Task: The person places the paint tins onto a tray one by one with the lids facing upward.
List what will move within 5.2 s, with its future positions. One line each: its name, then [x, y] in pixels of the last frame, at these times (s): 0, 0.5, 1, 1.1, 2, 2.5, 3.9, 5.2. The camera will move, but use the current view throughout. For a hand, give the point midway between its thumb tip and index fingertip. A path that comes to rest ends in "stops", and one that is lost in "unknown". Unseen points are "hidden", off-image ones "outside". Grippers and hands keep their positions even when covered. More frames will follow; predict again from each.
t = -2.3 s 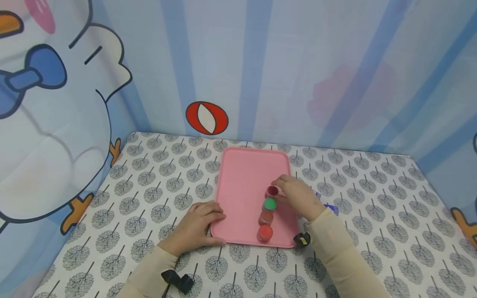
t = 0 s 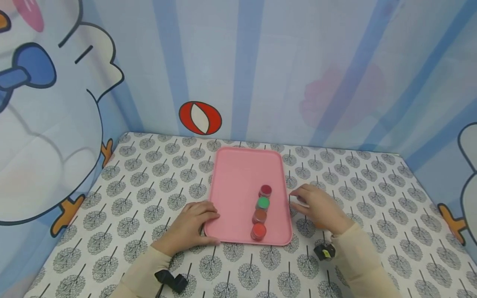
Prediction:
yellow paint tin: hidden hidden [320, 223] [320, 223] [323, 221] [323, 221] [311, 220] [288, 228]
right hand: [286, 196] [294, 200] [300, 203] [301, 203] [315, 212] [317, 219] [307, 216] [284, 222]

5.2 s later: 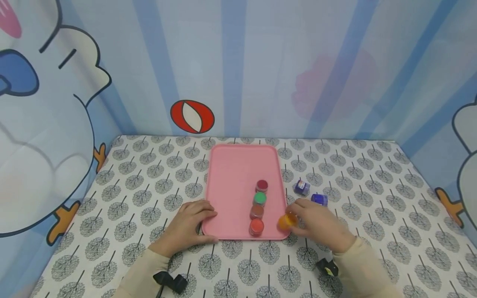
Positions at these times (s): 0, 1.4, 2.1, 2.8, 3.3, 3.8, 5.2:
right hand: [282, 216] [271, 220] [285, 201] [304, 193] [312, 194] [314, 196] [306, 196]

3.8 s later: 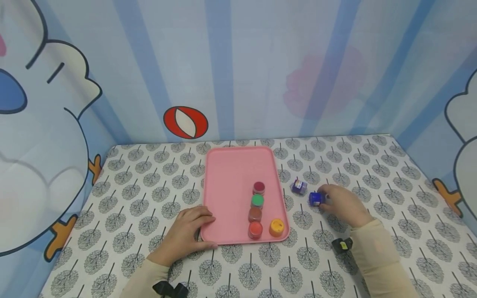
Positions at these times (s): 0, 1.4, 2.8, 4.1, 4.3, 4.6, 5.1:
blue paint tin: [317, 199] [309, 199] [278, 209] stops
right hand: [311, 195] [303, 195] [273, 205] [272, 203] [274, 200] [276, 196] [284, 189]

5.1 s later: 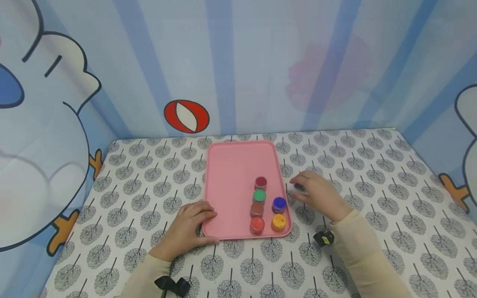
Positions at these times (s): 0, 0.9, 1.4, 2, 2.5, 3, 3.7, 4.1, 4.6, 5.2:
purple paint tin: [300, 185] [301, 181] [302, 182] [302, 182] [301, 182] [297, 182] [289, 184] [283, 185] [280, 188] [279, 189]
right hand: [286, 185] [296, 180] [299, 178] [299, 179] [298, 180] [293, 179] [285, 180] [280, 181] [276, 184] [275, 184]

